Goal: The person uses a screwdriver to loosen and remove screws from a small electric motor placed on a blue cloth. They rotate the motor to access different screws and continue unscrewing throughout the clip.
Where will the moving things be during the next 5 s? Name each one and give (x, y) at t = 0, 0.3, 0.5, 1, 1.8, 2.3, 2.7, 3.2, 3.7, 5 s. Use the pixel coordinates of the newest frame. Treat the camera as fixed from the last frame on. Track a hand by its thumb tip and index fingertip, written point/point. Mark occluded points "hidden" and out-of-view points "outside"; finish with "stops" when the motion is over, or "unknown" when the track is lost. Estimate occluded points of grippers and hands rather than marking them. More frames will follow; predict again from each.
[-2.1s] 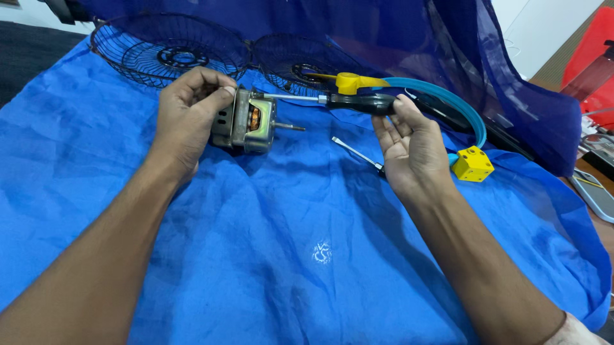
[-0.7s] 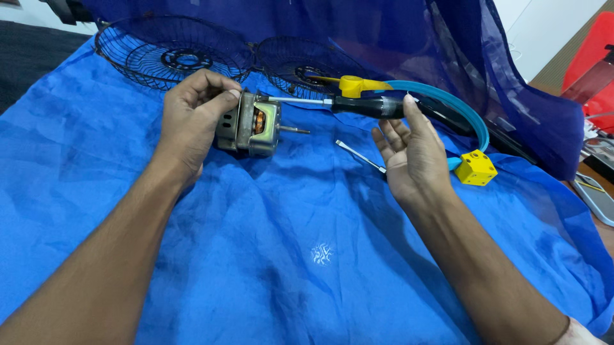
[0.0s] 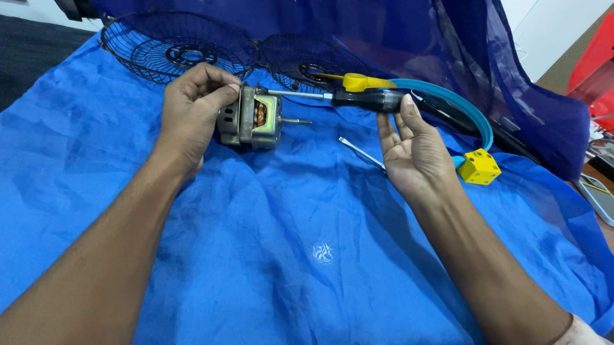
right hand: (406, 97)/(401, 98) (408, 97)/(405, 100) (407, 101)/(400, 95) (406, 100)/(407, 97) (413, 95)/(406, 96) (408, 97)/(404, 106) (409, 102)/(403, 107) (409, 104)/(404, 111) (409, 98)/(406, 97) (412, 98)/(406, 103)

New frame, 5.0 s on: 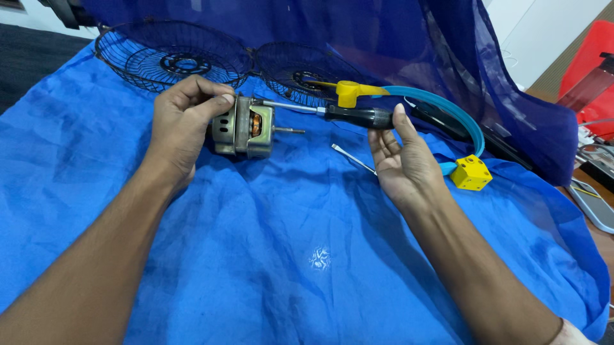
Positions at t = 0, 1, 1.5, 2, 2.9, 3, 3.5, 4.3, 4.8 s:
black-handled screwdriver: (332, 112) (332, 108) (336, 109) (335, 109) (334, 110) (333, 108) (334, 112) (333, 114) (336, 136)
right hand: (397, 108)/(392, 113) (395, 106)/(392, 110) (400, 107)/(392, 107) (403, 105)/(394, 112) (398, 110)/(393, 113) (397, 110)/(394, 103) (391, 119)/(389, 115) (395, 115)/(390, 114) (389, 121)/(374, 125)

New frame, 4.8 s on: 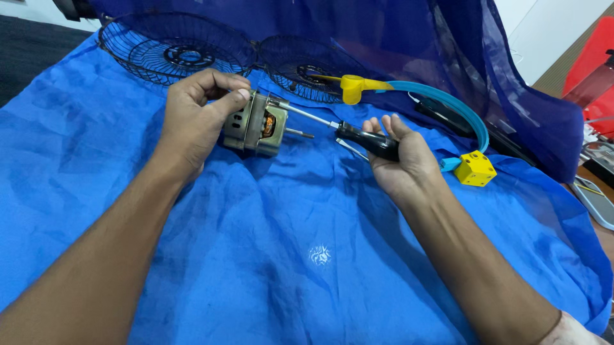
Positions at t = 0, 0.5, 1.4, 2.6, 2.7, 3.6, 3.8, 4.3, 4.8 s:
black-handled screwdriver: (344, 129) (348, 116) (345, 119) (351, 122) (353, 122) (350, 127) (351, 122) stops
right hand: (398, 114)/(383, 119) (390, 104)/(392, 111) (390, 115)/(372, 118) (390, 122)/(379, 115) (388, 135)/(381, 118) (387, 121)/(372, 121) (383, 142)/(376, 121) (386, 140)/(380, 120) (388, 130)/(383, 107)

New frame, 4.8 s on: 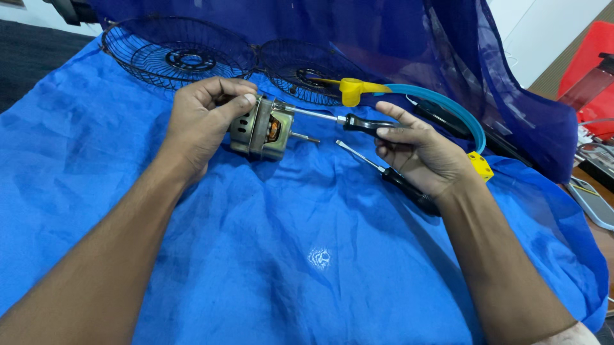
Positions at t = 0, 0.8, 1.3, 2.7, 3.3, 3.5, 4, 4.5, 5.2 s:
left hand: (251, 99)/(254, 93) (252, 99)/(254, 94) (253, 100)/(255, 93) (253, 99)/(257, 96) (249, 95)/(251, 91) (249, 94)/(252, 90) (242, 91)/(246, 87) stops
right hand: (385, 131)/(380, 108) (384, 105)/(378, 132) (380, 119)/(373, 144) (390, 130)/(387, 115) (389, 133)/(378, 120) (387, 116)/(377, 147) (391, 97)/(376, 127) (381, 112)/(367, 123) (398, 111)/(378, 115)

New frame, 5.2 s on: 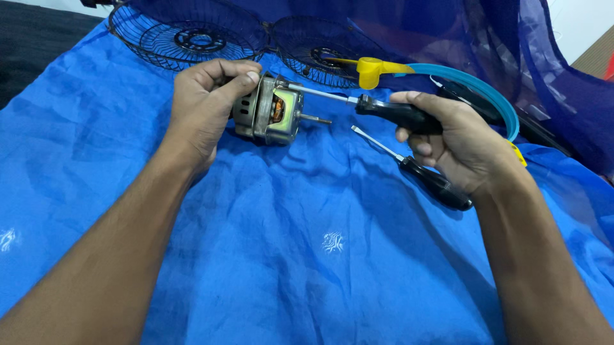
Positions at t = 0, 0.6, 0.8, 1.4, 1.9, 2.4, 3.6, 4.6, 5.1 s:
small metal electric motor: (266, 110) (267, 110) (269, 113) (272, 111) (274, 114) stops
black-handled screwdriver: (365, 103) (365, 108) (367, 107) (366, 110) (372, 105) (371, 103) (367, 116) (372, 105) (372, 106)
left hand: (254, 76)/(258, 72) (256, 77)/(259, 74) (260, 80)/(262, 76) (261, 79)/(263, 75) (266, 82)/(268, 77) stops
right hand: (420, 98)/(397, 102) (417, 101)/(400, 98) (405, 115)/(403, 97) (405, 109)/(393, 111) (417, 105)/(410, 100) (417, 113)/(408, 94) (409, 117)/(397, 112) (417, 111)/(410, 100) (420, 116)/(414, 99)

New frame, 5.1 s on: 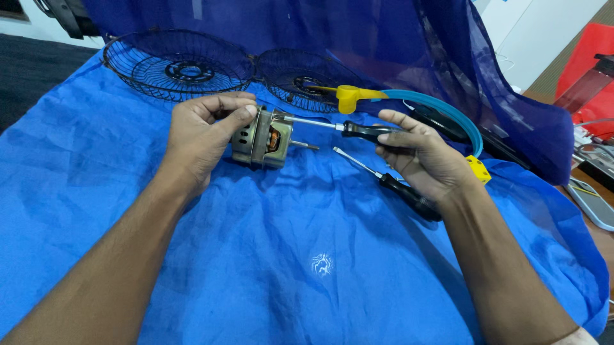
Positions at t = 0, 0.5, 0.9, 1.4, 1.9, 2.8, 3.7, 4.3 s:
right hand: (393, 137)/(386, 121) (388, 137)/(384, 124) (391, 129)/(388, 129) (391, 125)/(384, 119) (394, 124)/(384, 122) (388, 115)/(371, 138) (391, 140)/(385, 120) (380, 135)/(376, 118)

